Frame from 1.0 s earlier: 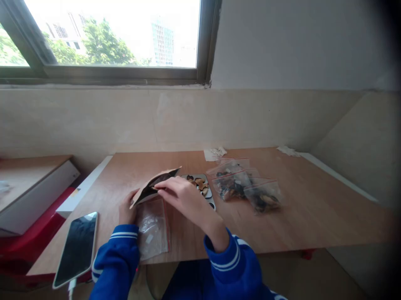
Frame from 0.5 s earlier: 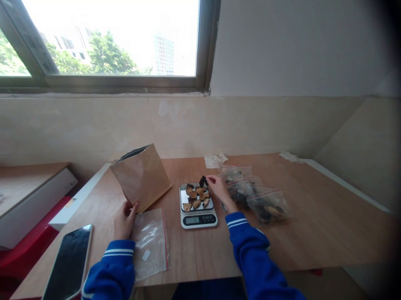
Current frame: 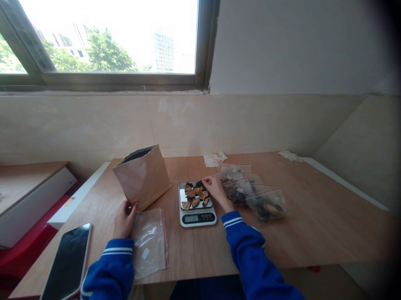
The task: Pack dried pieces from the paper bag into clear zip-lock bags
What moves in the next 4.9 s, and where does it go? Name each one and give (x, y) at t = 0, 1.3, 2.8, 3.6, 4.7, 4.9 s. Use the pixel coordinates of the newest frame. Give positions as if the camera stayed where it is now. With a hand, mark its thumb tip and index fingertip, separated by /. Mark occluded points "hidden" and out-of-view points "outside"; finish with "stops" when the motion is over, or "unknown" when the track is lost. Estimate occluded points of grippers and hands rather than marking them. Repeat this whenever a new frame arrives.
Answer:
clear zip-lock bag: (150, 242) (157, 241) (165, 195) (168, 210) (171, 221) (172, 224)
left hand: (139, 203)/(136, 203) (159, 239)/(160, 228) (159, 201)/(154, 192) (164, 210)/(158, 210) (181, 217)/(161, 213) (184, 219)/(164, 214)
right hand: (204, 182)/(202, 181) (227, 226)/(222, 223) (207, 204)/(203, 192) (205, 199)/(202, 200) (164, 205)/(163, 211) (166, 214)/(167, 220)

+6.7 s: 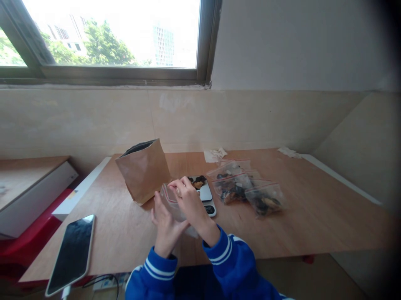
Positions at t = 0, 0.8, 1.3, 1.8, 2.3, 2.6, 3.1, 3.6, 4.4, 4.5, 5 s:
left hand: (190, 215)/(162, 192) (178, 208)/(158, 189) stops
right hand: (171, 188)/(169, 189) (192, 182)/(187, 179) (187, 193)/(187, 185) (188, 186)/(189, 185) (175, 177)/(174, 179) (168, 191)/(161, 196) (183, 187)/(183, 176) (182, 185)/(185, 186) (157, 193)/(159, 197) (162, 191)/(162, 197) (191, 186)/(195, 181)

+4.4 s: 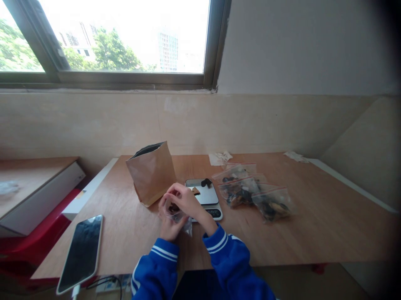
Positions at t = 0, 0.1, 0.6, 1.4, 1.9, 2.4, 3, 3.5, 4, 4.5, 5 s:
clear zip-lock bag: (177, 214) (177, 215) (179, 211) (180, 214) (175, 208) (190, 204) (194, 222) (209, 223) (207, 222) (194, 227) (201, 218)
dark dried piece: (206, 182) (206, 182) (203, 185) (177, 207) hidden hidden hidden hidden hidden hidden hidden
left hand: (185, 213)/(168, 195) (184, 212)/(167, 195) (186, 212)/(169, 194) (188, 214)/(172, 196) (188, 213)/(164, 197) (171, 208)/(168, 199) (177, 213)/(175, 208) (178, 218)/(187, 213) (180, 212)/(179, 211) (178, 217)/(176, 216) (179, 212)/(178, 211)
right hand: (166, 194)/(168, 198) (171, 193)/(171, 198) (198, 188)/(201, 183) (181, 206)/(176, 203) (186, 218)/(191, 193) (204, 209)/(201, 198) (222, 215)/(213, 213) (239, 211)/(229, 198) (237, 207)/(228, 199) (222, 211)/(218, 202) (229, 206)/(223, 205)

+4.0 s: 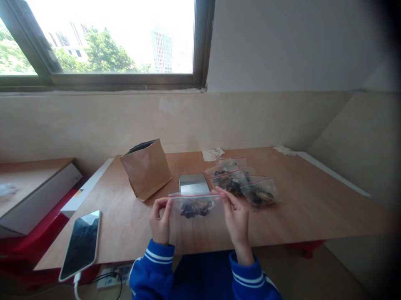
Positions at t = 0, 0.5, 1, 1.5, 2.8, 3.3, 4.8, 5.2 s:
clear zip-lock bag: (196, 210) (184, 216) (192, 208) (197, 210) (197, 213) stops
left hand: (172, 203)/(171, 203) (170, 207)/(169, 207) (171, 203)/(171, 202) (177, 201)/(177, 200) (177, 204)/(176, 203) (181, 204)/(180, 202) (184, 206)/(184, 203) (182, 207)/(182, 204)
right hand: (222, 195)/(215, 189) (210, 200)/(208, 193) (216, 195)/(212, 195) (220, 198)/(218, 197) (219, 200)/(216, 199) (217, 201)/(216, 198) (210, 202)/(208, 201) (209, 203)/(207, 203)

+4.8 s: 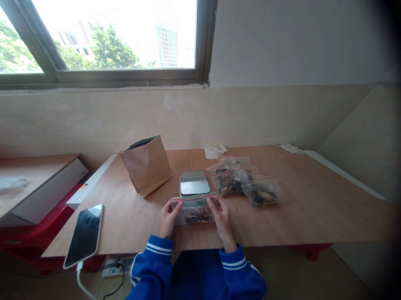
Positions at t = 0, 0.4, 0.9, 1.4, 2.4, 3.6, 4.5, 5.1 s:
clear zip-lock bag: (195, 210) (195, 212) (195, 211) (194, 213) (194, 213) (190, 211) (196, 214) (240, 201)
left hand: (182, 203)/(183, 200) (181, 204)/(181, 201) (185, 205)/(185, 203) (184, 205)/(184, 204) (188, 208)/(189, 205) (188, 207)/(188, 207) (174, 200)/(185, 202) (143, 194)/(122, 192)
right hand: (209, 200)/(207, 198) (208, 200)/(206, 200) (207, 202)/(206, 195) (204, 204)/(204, 203) (201, 205)/(198, 204) (191, 206)/(190, 207) (218, 196)/(208, 208) (250, 188)/(259, 181)

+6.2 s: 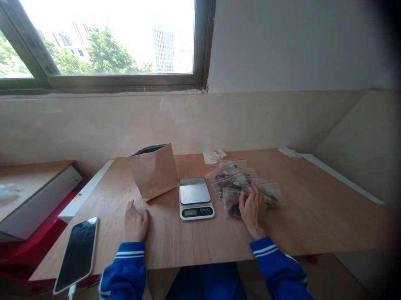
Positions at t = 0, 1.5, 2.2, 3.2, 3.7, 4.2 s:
clear zip-lock bag: (238, 204) (237, 204) (238, 205) (159, 205) (165, 209) (163, 210)
left hand: (145, 208)/(132, 200) (146, 210)/(141, 204) (145, 215)/(146, 212) (162, 209)/(166, 210) (150, 210)/(152, 222) (162, 203)/(170, 197)
right hand: (244, 194)/(246, 188) (240, 196)/(238, 191) (244, 197)/(241, 192) (163, 215)/(166, 211) (182, 199)/(188, 204) (175, 197)/(179, 207)

